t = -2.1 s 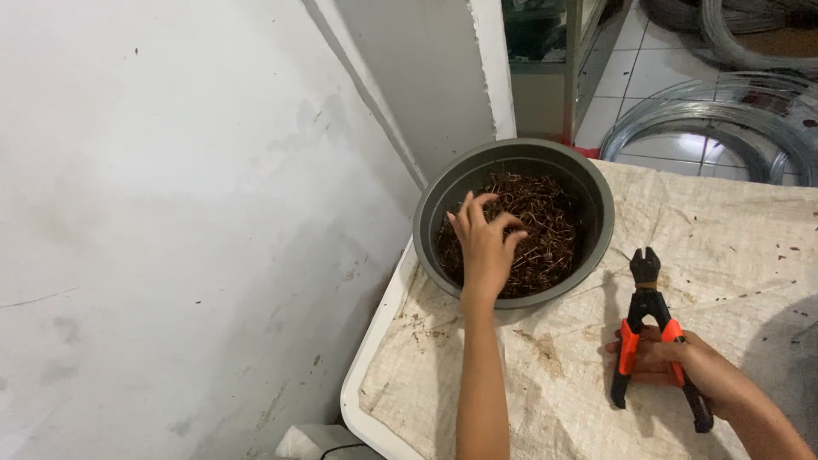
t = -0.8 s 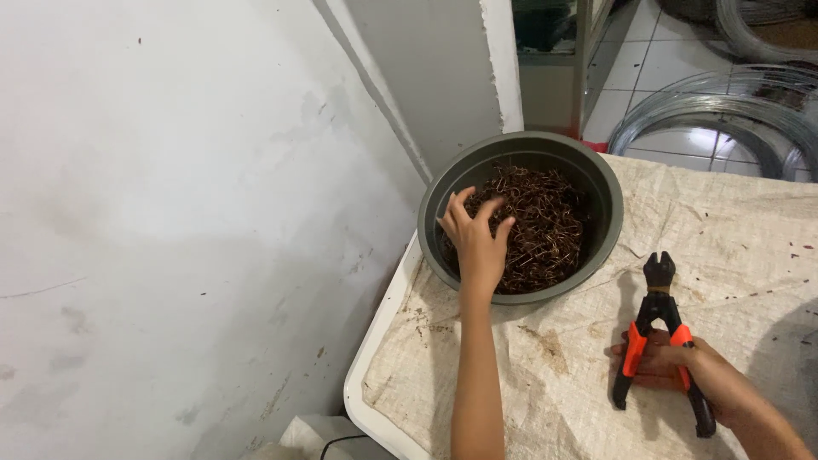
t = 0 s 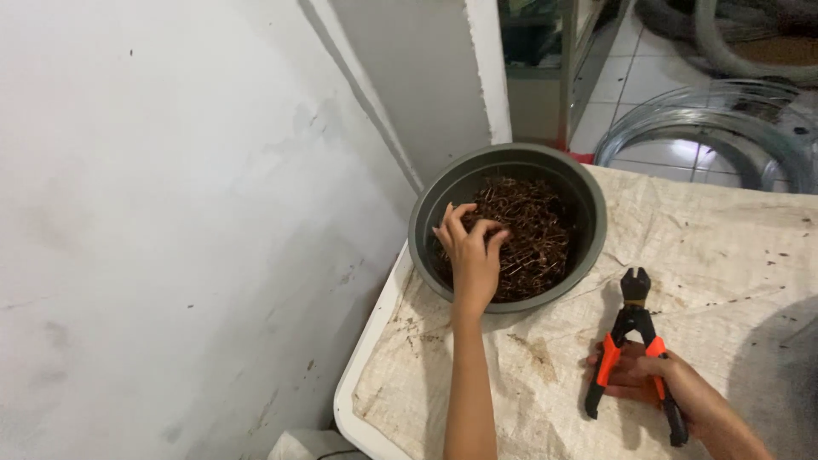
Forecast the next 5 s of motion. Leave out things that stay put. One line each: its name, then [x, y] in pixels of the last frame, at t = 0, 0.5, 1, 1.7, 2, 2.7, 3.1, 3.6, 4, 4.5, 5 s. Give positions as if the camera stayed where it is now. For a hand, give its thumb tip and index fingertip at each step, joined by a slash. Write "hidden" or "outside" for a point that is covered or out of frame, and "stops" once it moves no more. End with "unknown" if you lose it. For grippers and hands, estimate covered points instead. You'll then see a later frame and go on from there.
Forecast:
black and orange wire cutters: [634, 322] [693, 324] [723, 344] [714, 327] [704, 335] [707, 344] stops
hooked copper wire scrap: hidden hidden [701, 263] [684, 272] [681, 281] [701, 279] [696, 280] [698, 277] [688, 278] [701, 276] [707, 278]
left hand: [505, 231]/[502, 236] [588, 226]/[589, 230] [689, 262]/[693, 264] [678, 271]/[667, 284] [678, 276]/[668, 293] [703, 287]/[705, 277] [701, 287]/[696, 280] [703, 285]/[698, 282] [709, 293]/[700, 274] [691, 273]/[690, 271] [693, 275]/[694, 276]
right hand: [620, 367]/[594, 346] [676, 380]/[656, 343] [717, 393]/[709, 383] [714, 378]/[757, 333] [708, 379]/[718, 350] [698, 384]/[695, 370] [699, 385]/[696, 372] [701, 385]/[697, 375] [700, 387]/[695, 373] [701, 385]/[701, 379] [695, 399]/[697, 391]

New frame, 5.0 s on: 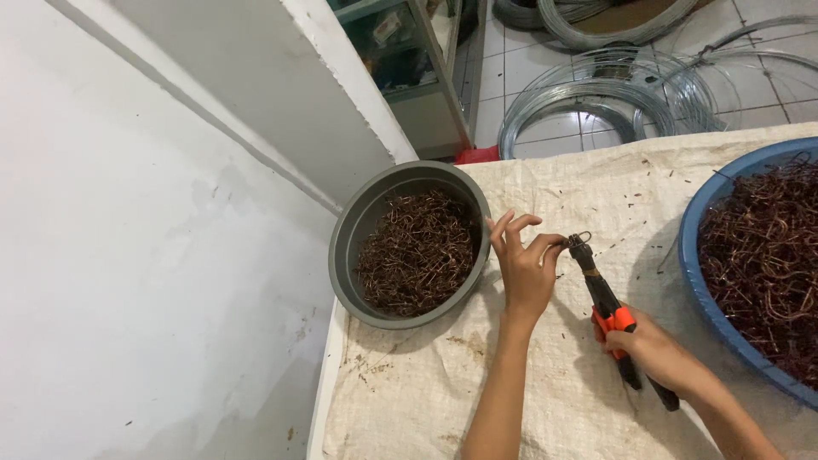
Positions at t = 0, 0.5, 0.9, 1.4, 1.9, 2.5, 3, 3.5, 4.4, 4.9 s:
hooked copper wire scrap: [576, 239] [576, 240] [575, 236] [582, 238] [560, 238] [553, 240] [553, 238] [557, 239] [571, 238] [568, 241]
left hand: [561, 241]/[561, 242] [563, 239]/[558, 242] [558, 242]/[557, 239] [553, 233]/[560, 242] [543, 245]/[540, 242] [541, 247]/[537, 245] [542, 246]/[541, 241] [540, 246]/[543, 240] [558, 242]/[553, 243] [550, 241]/[549, 243]
right hand: [604, 345]/[604, 337] [601, 335]/[600, 331] [596, 335]/[595, 327] [597, 306]/[601, 335] [605, 311]/[617, 330] [611, 324]/[617, 332] [605, 322]/[598, 324] [604, 316]/[594, 321] [604, 322]/[606, 325] [608, 321]/[604, 322]

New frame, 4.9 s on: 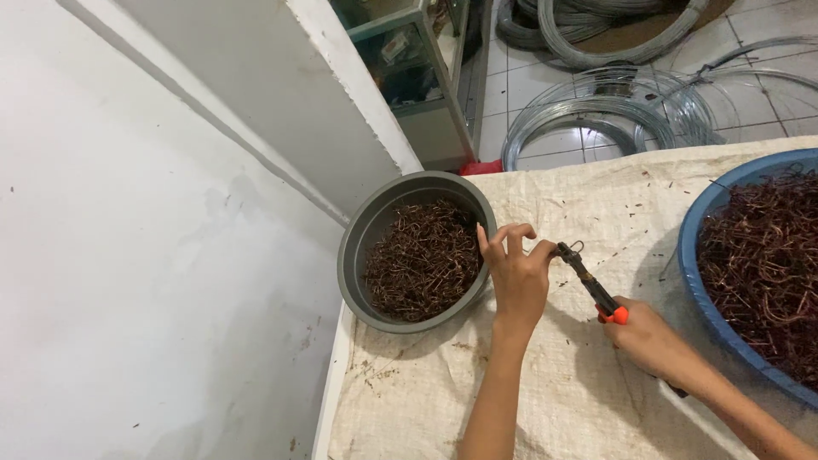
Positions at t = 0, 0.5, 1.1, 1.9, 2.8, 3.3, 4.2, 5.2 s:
black and orange wire cutters: [599, 295] [605, 291] [583, 309] [586, 315] [592, 312] [564, 313] [553, 317] [532, 320]
left hand: [551, 248]/[551, 250] [558, 245]/[556, 246] [557, 258]/[556, 255] [558, 265]/[555, 262] [592, 283]/[595, 252] [426, 266]/[422, 260] stops
right hand: [609, 328]/[605, 329] [604, 318]/[602, 329] [564, 329]/[572, 344] [568, 333]/[561, 342] [586, 338]/[569, 338] [556, 336]/[539, 339] [563, 308]/[575, 309] [453, 248]/[456, 246]

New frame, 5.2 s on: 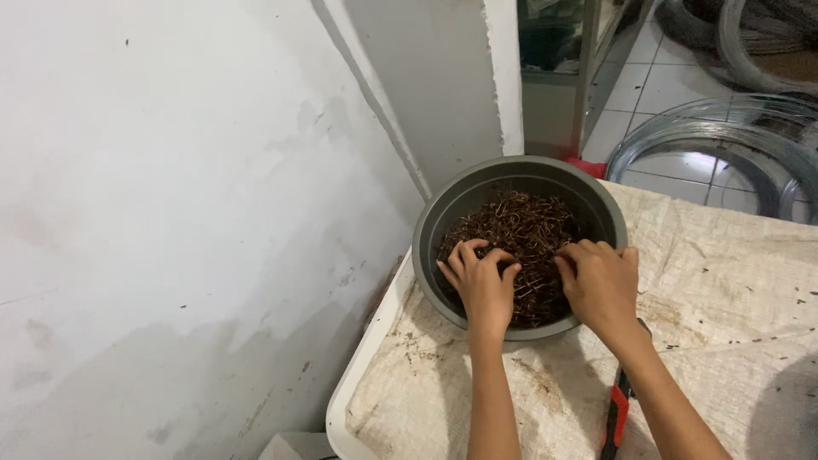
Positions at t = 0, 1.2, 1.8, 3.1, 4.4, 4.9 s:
right hand: [556, 259]/[559, 257] [553, 263]/[561, 258] [557, 262]/[561, 256] [556, 264]/[561, 254] [550, 274]/[550, 260] [545, 279]/[544, 261]

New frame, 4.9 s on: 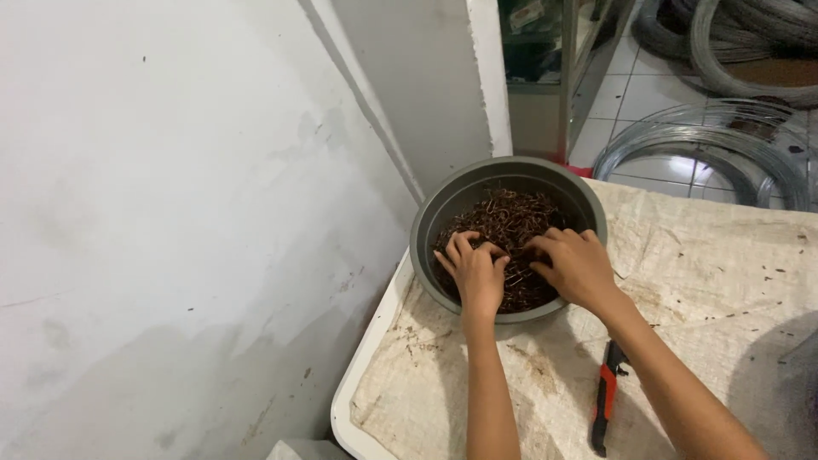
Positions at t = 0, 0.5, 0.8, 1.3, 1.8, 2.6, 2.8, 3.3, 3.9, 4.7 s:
left hand: [508, 255]/[501, 255] [505, 252]/[499, 253] [504, 248]/[500, 251] [510, 250]/[506, 246] [507, 248]/[501, 245] [492, 261]/[483, 255] [487, 265]/[476, 258] [477, 268]/[470, 270] [471, 243]/[469, 249] [505, 242]/[497, 249]
right hand: [533, 266]/[532, 249] [523, 257]/[522, 245] [525, 252]/[531, 242] [530, 245]/[535, 238] [529, 243]/[530, 237] [531, 242]/[530, 232] [533, 245]/[529, 230] [527, 258]/[519, 232] [521, 252]/[515, 236] [523, 258]/[524, 255]

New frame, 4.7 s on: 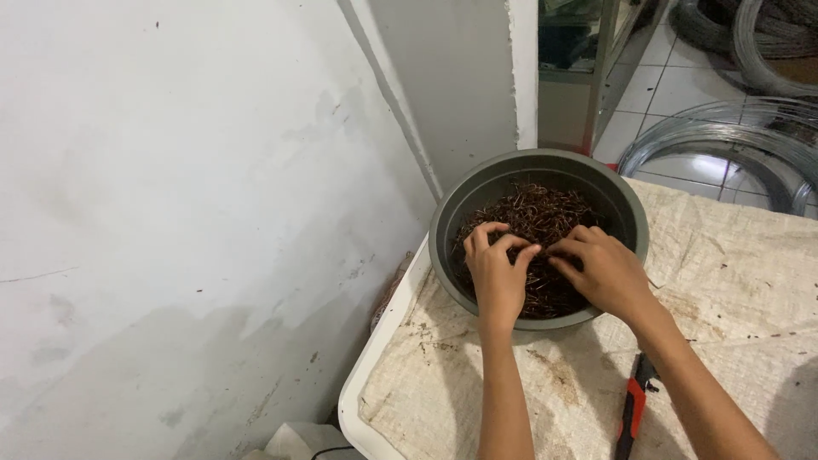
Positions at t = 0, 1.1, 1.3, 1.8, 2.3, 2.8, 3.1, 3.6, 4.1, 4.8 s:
black and orange wire cutters: [643, 368] [643, 368] [643, 368] [642, 368] [647, 363] [655, 367] [711, 369] [744, 349] [723, 354] [736, 339]
straight knotted copper wire scrap: hidden [687, 283] [700, 282] [687, 278] [688, 284] [690, 282] [717, 276] [745, 310] [742, 310] hidden
left hand: [536, 243]/[527, 250] [684, 299]/[669, 292] [691, 300]/[679, 291] [681, 296]/[673, 291] [681, 299]/[675, 294] [681, 300]/[677, 293] [704, 295]/[700, 292] [723, 309]/[718, 307] [725, 308]/[719, 307] [753, 333]/[748, 334]
right hand: [552, 261]/[553, 257] [670, 290]/[667, 293] [678, 351]/[687, 357] [602, 438]/[649, 395] [656, 441]/[705, 377] [688, 412]/[722, 398] [755, 459]/[729, 399] [739, 405]/[703, 392] [721, 426]/[705, 368] [729, 371]/[695, 354]

